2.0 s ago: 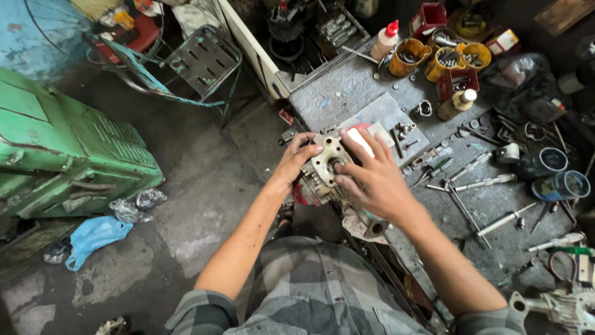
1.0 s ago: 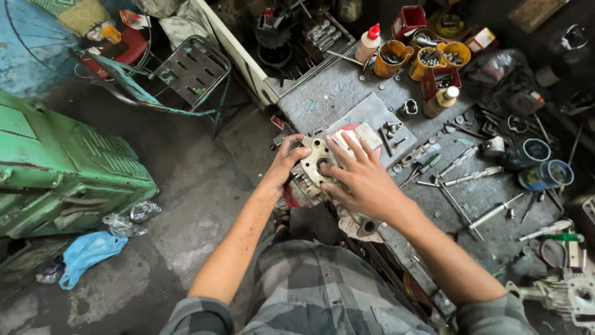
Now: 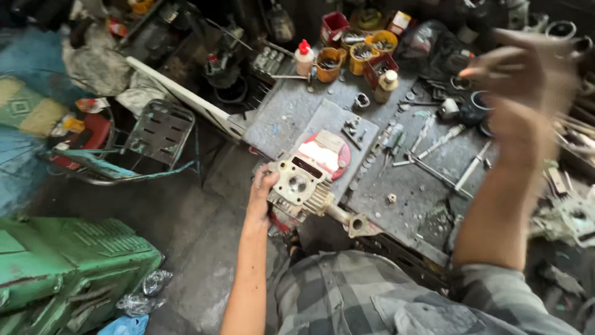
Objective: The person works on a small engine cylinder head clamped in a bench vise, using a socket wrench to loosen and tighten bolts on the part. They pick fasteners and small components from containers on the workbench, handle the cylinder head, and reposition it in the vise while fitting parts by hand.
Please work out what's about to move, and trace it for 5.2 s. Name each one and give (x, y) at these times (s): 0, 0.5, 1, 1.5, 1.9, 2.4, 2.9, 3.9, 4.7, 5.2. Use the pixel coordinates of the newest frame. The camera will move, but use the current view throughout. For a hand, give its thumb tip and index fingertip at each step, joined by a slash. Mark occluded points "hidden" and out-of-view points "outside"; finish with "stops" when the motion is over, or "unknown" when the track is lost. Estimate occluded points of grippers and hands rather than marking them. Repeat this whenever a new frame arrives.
steel T-handle wrench: (470, 170) (470, 170) (453, 176) (499, 188) (387, 230) (384, 294) (360, 320) outside (436, 315) (435, 265)
left hand: (273, 177)/(276, 167) (257, 180)/(252, 169) (307, 286)/(313, 281) (375, 284)/(380, 275) (374, 228)/(370, 208) (351, 296)/(353, 280) (333, 320)/(338, 291) outside (396, 301)/(399, 284) (397, 254)/(398, 237)
right hand: (480, 80)/(495, 46) (353, 125)/(354, 116) (412, 194)/(419, 181) (481, 192)/(485, 187) (409, 255)/(406, 232) (358, 317)/(348, 313) (340, 322)/(329, 309) outside (412, 301)/(428, 308) (427, 269)/(440, 274)

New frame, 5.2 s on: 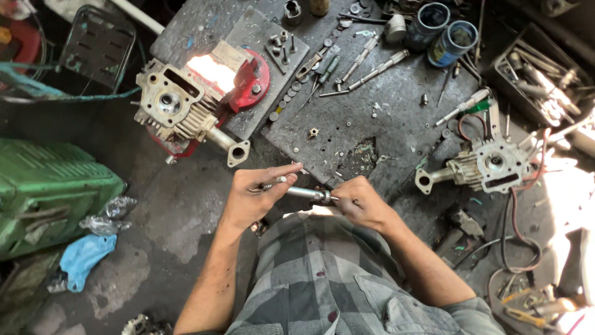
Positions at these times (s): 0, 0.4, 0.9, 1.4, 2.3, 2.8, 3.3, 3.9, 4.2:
steel T-handle wrench: (299, 192) (312, 192) (309, 188) (271, 207) (199, 238) (194, 236) (150, 210) (79, 174) (85, 134)
left hand: (291, 181)/(295, 164) (299, 182)/(305, 162) (296, 179)/(301, 159) (252, 205)/(256, 183) (202, 244)/(198, 231) (202, 231)/(206, 222) (174, 205)/(188, 211) (44, 154)/(84, 165) (35, 108)/(63, 134)
right hand: (332, 200)/(344, 206) (333, 207)/(346, 208) (343, 192)/(352, 203) (301, 207)/(292, 204) (243, 203)/(236, 189) (217, 248)/(207, 236) (210, 208)/(226, 216) (130, 150)/(143, 173) (149, 118)/(132, 140)

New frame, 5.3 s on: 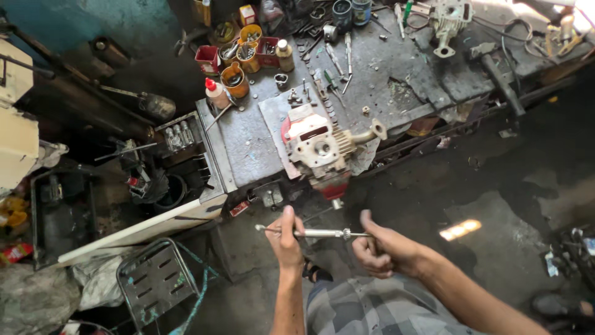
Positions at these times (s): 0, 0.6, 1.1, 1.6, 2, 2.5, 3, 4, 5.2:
steel T-handle wrench: (319, 233) (464, 176) (363, 142) (367, 139) (379, 143) (367, 141) (348, 133) (377, 138) (351, 133)
left hand: (287, 208)/(301, 230) (454, 209)/(455, 188) (302, 178)/(279, 177) (323, 167)/(301, 162) (330, 166)/(304, 162) (329, 163)/(304, 161) (317, 161)/(303, 163) (404, 149)/(368, 160) (400, 147)/(348, 143)
right hand: (368, 213)/(367, 258) (478, 172)/(442, 159) (367, 147)/(356, 140) (395, 139)/(355, 149) (418, 129)/(381, 152) (381, 145)/(367, 139) (364, 101)/(340, 114) (372, 122)/(341, 129) (380, 120)/(360, 123)

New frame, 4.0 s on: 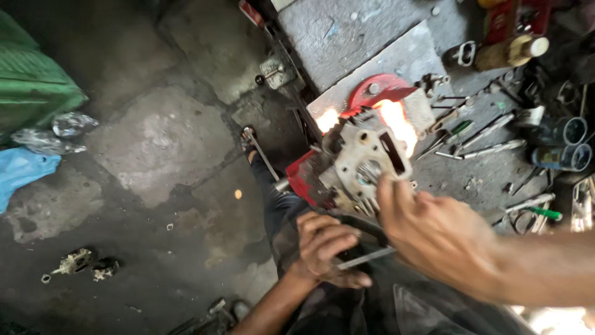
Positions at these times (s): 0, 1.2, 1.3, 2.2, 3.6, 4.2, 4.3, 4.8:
steel T-handle wrench: (386, 237) (393, 204) (393, 208) (392, 247) (431, 225) (384, 247) (383, 256) (423, 213)
left hand: (373, 278)/(352, 231) (384, 314)/(383, 233) (492, 221)/(485, 164) (370, 294)/(342, 231) (498, 188)/(513, 160) (370, 276)/(358, 254) (369, 279)/(359, 234) (556, 176)/(487, 153)
right hand: (407, 222)/(394, 175) (413, 235)/(404, 201) (408, 216)/(378, 208) (425, 231)/(404, 182) (429, 205)/(393, 198) (413, 216)/(390, 168) (414, 233)/(394, 177) (431, 233)/(413, 185)

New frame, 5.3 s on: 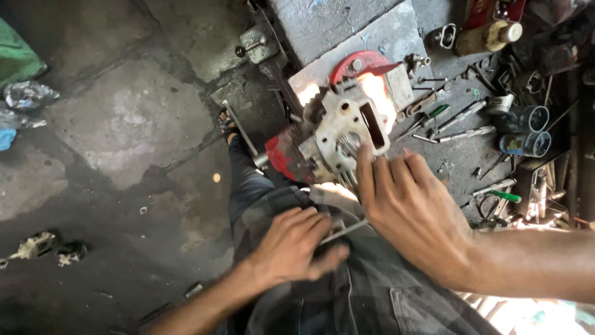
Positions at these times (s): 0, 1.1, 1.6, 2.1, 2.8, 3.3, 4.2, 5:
steel T-handle wrench: (358, 223) (354, 215) (404, 185) (464, 245) (455, 181) (434, 190) (257, 208) (299, 243)
left hand: (349, 245)/(339, 220) (346, 230)/(329, 222) (497, 154)/(480, 117) (294, 25)/(293, 9) (168, 253)/(169, 254) (150, 203)/(147, 201) (246, 213)/(252, 196) (298, 248)/(308, 237)
right hand: (401, 203)/(373, 159) (397, 183)/(370, 143) (407, 201)/(402, 182) (516, 272)/(494, 237) (438, 202)/(468, 195) (414, 202)/(439, 196) (400, 234)/(420, 205) (305, 267)/(305, 260)

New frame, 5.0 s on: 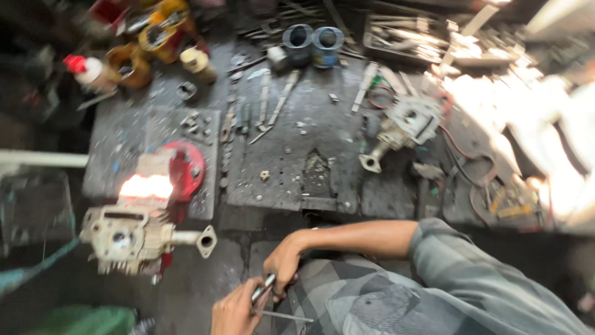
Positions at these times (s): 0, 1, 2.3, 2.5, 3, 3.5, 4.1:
steel T-handle wrench: (261, 290) (262, 307) (255, 267) (258, 260) (262, 248) (256, 243) (264, 230)
left hand: (266, 294)/(262, 280) (264, 309)/(256, 294) (220, 245)/(235, 261) (223, 238)/(239, 254) (226, 224)/(243, 242) (225, 216)/(235, 237) (224, 214)/(237, 233)
right hand: (281, 304)/(289, 294) (276, 322)/(273, 303) (288, 271)/(304, 274) (294, 277)/(311, 268) (297, 258)/(313, 254) (294, 248)/(306, 249) (305, 228)/(301, 222)

